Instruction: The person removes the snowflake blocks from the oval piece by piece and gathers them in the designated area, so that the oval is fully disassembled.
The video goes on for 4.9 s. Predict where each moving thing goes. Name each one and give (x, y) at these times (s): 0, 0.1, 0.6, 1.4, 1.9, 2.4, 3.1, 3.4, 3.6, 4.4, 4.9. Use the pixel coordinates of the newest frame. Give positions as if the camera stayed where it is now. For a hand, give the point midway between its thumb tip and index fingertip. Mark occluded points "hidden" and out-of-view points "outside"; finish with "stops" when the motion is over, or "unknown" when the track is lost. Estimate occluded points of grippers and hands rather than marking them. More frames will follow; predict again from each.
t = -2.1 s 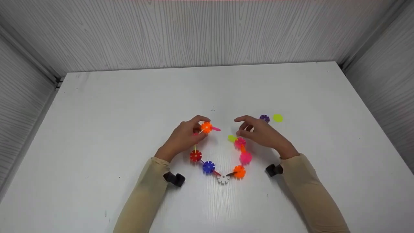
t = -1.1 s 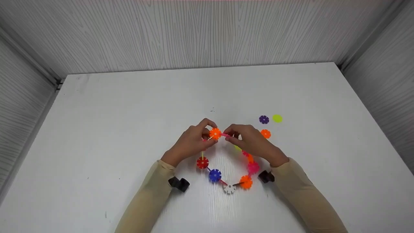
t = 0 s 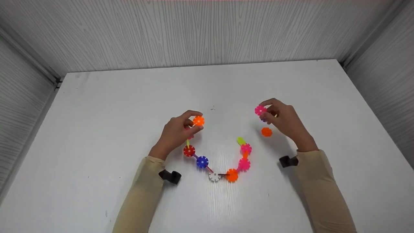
chain of colorful snowflake blocks: (215, 177) (214, 176) (214, 177) (215, 178) (212, 179) (213, 180) (213, 180) (214, 182) (213, 185) (209, 189) (208, 190)
pink snowflake block: (260, 110) (263, 110) (276, 118) (280, 127) (276, 128) stops
orange snowflake block: (199, 121) (199, 122) (200, 124) (201, 124) (204, 125) (206, 126) (210, 125) (213, 127) (217, 131) (223, 135) (223, 135)
white snowflake block: hidden hidden hidden hidden hidden hidden (202, 128) (205, 131) (209, 133) (214, 135) (215, 135)
pink snowflake block: (191, 136) (191, 136) (191, 134) (190, 132) (190, 131) (192, 131) (194, 129) (198, 131) (201, 133) (205, 135) (206, 135)
left hand: (199, 119) (199, 120) (201, 122) (199, 122) (201, 122) (201, 124) (204, 123) (207, 126) (210, 129) (215, 134) (215, 133)
right hand: (258, 108) (261, 107) (274, 112) (278, 122) (274, 116) (256, 114) (230, 124) (224, 127) (221, 129) (219, 133) (220, 134)

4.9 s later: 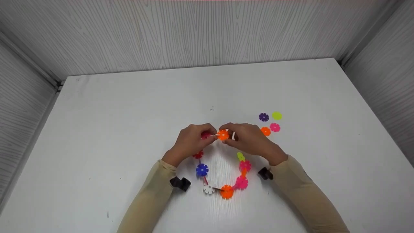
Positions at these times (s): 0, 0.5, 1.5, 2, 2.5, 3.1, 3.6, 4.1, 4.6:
chain of colorful snowflake blocks: (208, 190) (206, 185) (201, 184) (201, 183) (203, 184) (201, 185) (198, 183) (197, 182) (195, 180)
orange snowflake block: (223, 135) (232, 126) (255, 111) (254, 118) (253, 123) (253, 124) (253, 125) (254, 124) hidden
left hand: (215, 133) (211, 129) (204, 132) (203, 131) (204, 132) (206, 134) (207, 132) stops
right hand: (219, 134) (228, 126) (251, 110) (251, 115) (252, 120) (252, 121) (252, 122) (239, 119) (223, 130)

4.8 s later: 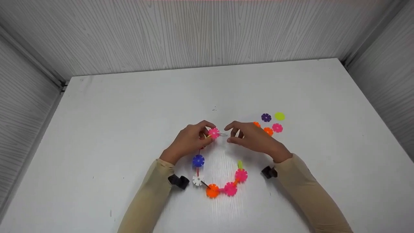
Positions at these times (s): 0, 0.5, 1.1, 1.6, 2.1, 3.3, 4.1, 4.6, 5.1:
chain of colorful snowflake blocks: (197, 181) (198, 182) (200, 184) (201, 182) (199, 179) (187, 174) stops
white snowflake block: (223, 135) (224, 135) (226, 134) (231, 131) (240, 122) (293, 120) stops
pink snowflake block: (214, 133) (215, 135) (217, 135) (221, 133) (212, 129) (200, 125) stops
neon yellow snowflake block: (209, 137) (210, 139) (211, 139) (215, 136) (206, 134) (194, 129) stops
left hand: (212, 131) (214, 133) (215, 133) (217, 130) (207, 126) (197, 124) stops
right hand: (224, 134) (223, 135) (227, 133) (231, 130) (244, 120) (288, 107) (292, 114) stops

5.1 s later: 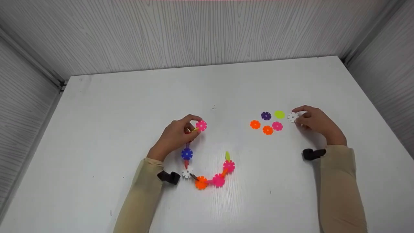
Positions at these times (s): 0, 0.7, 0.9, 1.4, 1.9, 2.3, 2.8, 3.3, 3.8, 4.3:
chain of colorful snowflake blocks: (187, 173) (188, 174) (186, 173) (185, 171) (185, 171) (185, 171) (184, 169) (186, 171) (182, 167) (181, 166)
pink snowflake block: (201, 126) (203, 126) (205, 126) (207, 126) (208, 128) (213, 131) (218, 135) (220, 137) (228, 129) (239, 120)
neon yellow snowflake block: (195, 130) (197, 130) (198, 130) (200, 130) (201, 132) (205, 133) (210, 135) (211, 137) (208, 133) (204, 132)
left hand: (199, 124) (198, 125) (199, 125) (200, 125) (202, 127) (205, 132) (209, 134) (211, 137) (209, 132) (206, 133)
right hand: (292, 114) (282, 104) (274, 104) (250, 111) (227, 127) (219, 134) (217, 135) (217, 136) (226, 128) (236, 118)

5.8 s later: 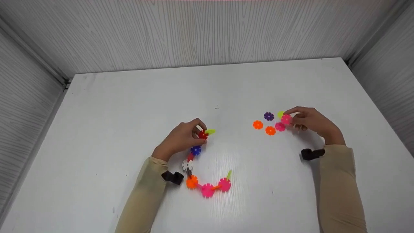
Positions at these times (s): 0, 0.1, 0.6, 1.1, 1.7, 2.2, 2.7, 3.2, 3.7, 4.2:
pink snowflake block: (286, 119) (288, 120) (294, 127) stops
neon yellow snowflake block: (210, 131) (210, 132) (212, 132) (212, 133) (214, 132) (214, 131) (220, 133) (224, 136) stops
left hand: (204, 134) (204, 134) (205, 134) (205, 134) (206, 132) (205, 130) (210, 131) (215, 134) stops
right hand: (284, 114) (286, 116) (293, 120) (292, 122) (288, 117) (259, 112) (232, 123) (225, 132) (224, 134) (223, 136)

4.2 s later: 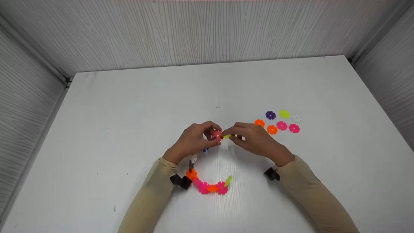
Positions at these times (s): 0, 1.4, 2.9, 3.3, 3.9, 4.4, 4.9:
chain of colorful snowflake blocks: (191, 166) (184, 160) (186, 165) (187, 166) (188, 164) (189, 164) (191, 164)
neon yellow snowflake block: (227, 137) (257, 128) (260, 135) (258, 136) (258, 137) hidden hidden
left hand: (218, 135) (202, 123) (206, 131) (206, 131) (205, 133) (211, 137) (217, 141)
right hand: (224, 135) (252, 124) (259, 131) (257, 131) (252, 126) (234, 133) (224, 140)

